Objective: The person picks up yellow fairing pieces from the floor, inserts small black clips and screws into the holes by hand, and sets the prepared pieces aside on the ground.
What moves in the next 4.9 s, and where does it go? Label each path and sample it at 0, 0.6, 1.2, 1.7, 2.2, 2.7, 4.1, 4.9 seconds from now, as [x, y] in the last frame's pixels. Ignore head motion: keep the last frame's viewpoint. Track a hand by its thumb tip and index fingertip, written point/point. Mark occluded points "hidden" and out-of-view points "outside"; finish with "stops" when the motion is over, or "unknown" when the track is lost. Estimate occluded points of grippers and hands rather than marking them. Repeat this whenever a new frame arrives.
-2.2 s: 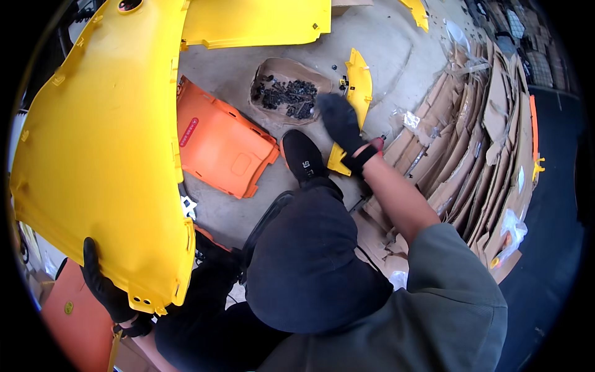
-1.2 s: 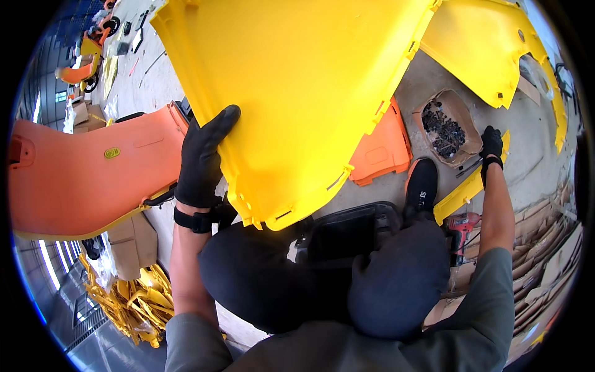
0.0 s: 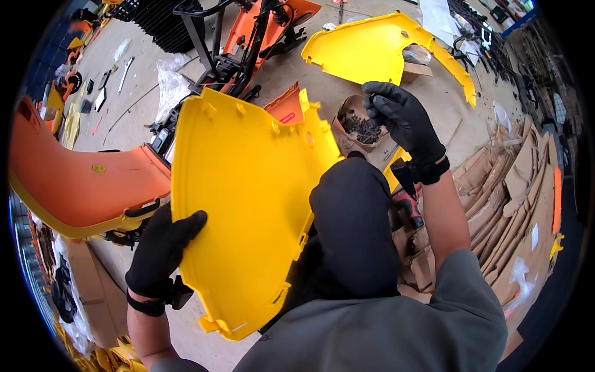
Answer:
large yellow fairing panel: [246, 200] [271, 168] stops
small black clip: [371, 97] [332, 115] [272, 95] [257, 94] [260, 94] [271, 106] hidden hidden
left hand: [199, 214]/[204, 206] [231, 200]/[225, 151] [265, 112]/[267, 91] [249, 103]/[253, 85] [249, 101]/[258, 88] [256, 116]/[247, 71] [249, 102]/[263, 98] [259, 104]/[269, 88]
right hand: [379, 99]/[367, 89] [342, 114]/[330, 105] [291, 103]/[280, 84] [276, 104]/[265, 74] [274, 112]/[270, 80] [287, 112]/[277, 91] [270, 122]/[271, 89] [282, 102]/[284, 96]

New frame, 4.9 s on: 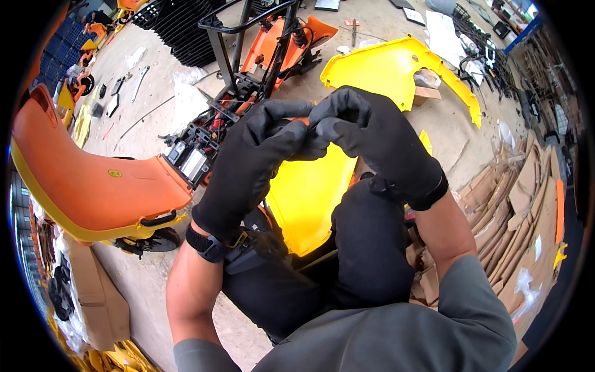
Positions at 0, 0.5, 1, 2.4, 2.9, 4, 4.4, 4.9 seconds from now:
small black clip: hidden [325, 123] hidden hidden hidden hidden hidden [330, 141]
left hand: [302, 127]/[308, 112] [322, 137]/[326, 103] [323, 145]/[327, 113] [327, 151]/[333, 114] [328, 152]/[331, 115] [328, 155]/[332, 118] [332, 159]/[337, 121] [322, 151]/[317, 138]
right hand: [324, 127]/[323, 121] [336, 115]/[318, 119] [332, 134]/[321, 131] [348, 138]/[337, 142] [347, 138]/[335, 139] [344, 148]/[332, 141] [346, 142]/[335, 136] [341, 141]/[337, 107]

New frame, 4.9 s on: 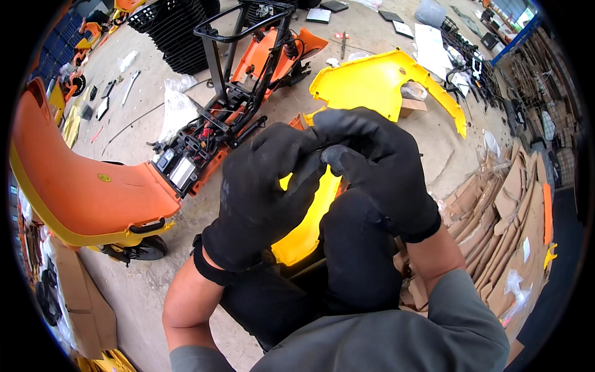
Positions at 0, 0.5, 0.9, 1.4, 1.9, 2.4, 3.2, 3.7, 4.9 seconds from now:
large yellow fairing panel: [313, 212] [313, 212] [313, 212] [313, 212] [283, 178] [290, 196] [252, 190] [253, 191] [243, 198]
small black clip: [322, 152] hidden hidden hidden hidden hidden hidden hidden [234, 124]
left hand: [314, 160]/[310, 148] [296, 154]/[302, 152] [223, 118]/[233, 125] [226, 190]/[232, 188] [258, 204]/[258, 203] [253, 211]/[254, 208] [224, 204]/[226, 196] [230, 168]/[232, 156] [216, 152]/[214, 137]
right hand: [333, 151]/[329, 119] [344, 154]/[339, 130] [386, 131]/[377, 128] [376, 173]/[375, 169] [349, 181]/[347, 184] [346, 186]/[347, 188] [324, 181]/[324, 184] [318, 115]/[305, 111] [246, 125]/[240, 112]

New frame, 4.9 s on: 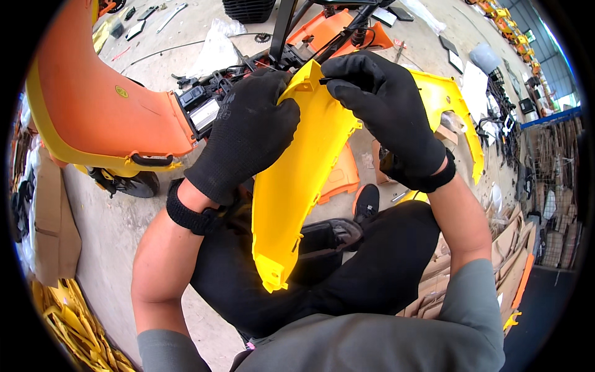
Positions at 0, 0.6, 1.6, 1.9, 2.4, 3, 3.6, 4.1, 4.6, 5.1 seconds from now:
large yellow fairing panel: [299, 163] [307, 167] [305, 178] [306, 180] [310, 180] [313, 181] [312, 184] [310, 185] [314, 184] [310, 179]
small black clip: [324, 81] [327, 90] [326, 89] [326, 90] [326, 92] [325, 92] [324, 93] [326, 97] [325, 99] [319, 92]
left hand: [288, 101]/[287, 86] [300, 104]/[302, 87] [309, 109]/[305, 86] [307, 108]/[304, 98] [306, 114]/[306, 101] [309, 108]/[308, 91] [309, 114]/[310, 97] [311, 113]/[312, 89] [310, 114]/[313, 91] [304, 106]/[305, 90]
right hand: [339, 88]/[334, 72] [337, 96]/[340, 84] [337, 92]/[337, 87] [336, 94]/[336, 90] [335, 95]/[338, 94] [333, 94]/[338, 96] [333, 97]/[340, 99] [334, 101]/[341, 102] [330, 102]/[337, 98] [351, 81]/[346, 76]

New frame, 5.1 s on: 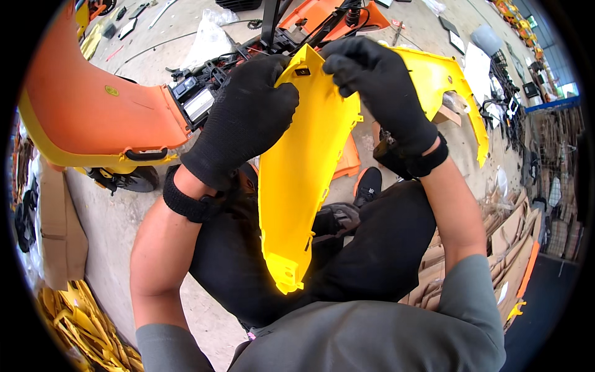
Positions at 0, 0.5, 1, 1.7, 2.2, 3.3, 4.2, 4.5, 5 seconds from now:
large yellow fairing panel: [299, 163] [297, 164] [297, 167] [296, 160] [312, 150] [318, 164] [295, 123] [289, 123] [292, 135]
small black clip: [302, 72] [309, 75] [313, 79] [300, 72] [319, 85] [331, 96] [244, 42] hidden hidden
left hand: [287, 87]/[288, 70] [292, 97]/[294, 79] [294, 97]/[298, 76] [285, 92]/[288, 75] [297, 100]/[305, 42] [308, 111]/[328, 44] [235, 60]/[237, 41] [216, 49]/[223, 38] [240, 31]/[248, 18]
right hand: [336, 58]/[332, 53] [323, 73]/[319, 73] [327, 77]/[322, 78] [337, 64]/[327, 64] [347, 38]/[340, 33] [317, 59]/[314, 48] [404, 73]/[399, 67] [402, 94]/[395, 91] [389, 103]/[382, 96]

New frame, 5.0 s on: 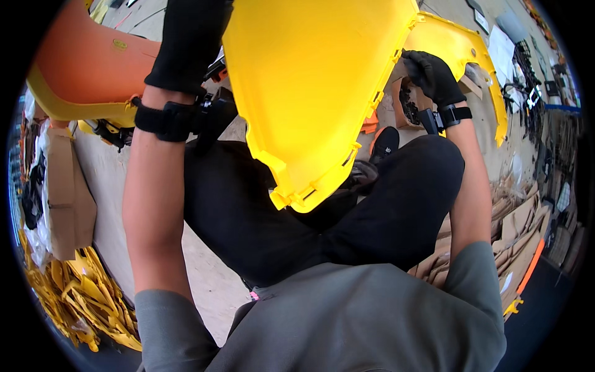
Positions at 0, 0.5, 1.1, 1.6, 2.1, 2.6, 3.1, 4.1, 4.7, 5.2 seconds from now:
large yellow fairing panel: [307, 70] [297, 75] [299, 76] [326, 76] [339, 62] [335, 46] [340, 51] [338, 58] [341, 46] [335, 45]
small black clip: hidden hidden hidden hidden hidden [414, 91] [401, 105] [397, 117] [401, 140] [400, 146]
left hand: outside outside outside [345, 95]/[350, 71] [343, 69]/[342, 59] [340, 70]/[344, 59] [346, 69]/[349, 57] [347, 73]/[346, 67] [371, 86]/[353, 73] [368, 87]/[353, 81]
right hand: [410, 59]/[403, 52] [432, 95]/[411, 74] [376, 183]/[367, 170] [396, 140]/[380, 134] [428, 118]/[411, 98] [423, 97]/[402, 78] [414, 104]/[397, 85] [414, 113]/[400, 102] [416, 133]/[401, 123] [414, 139]/[386, 130]

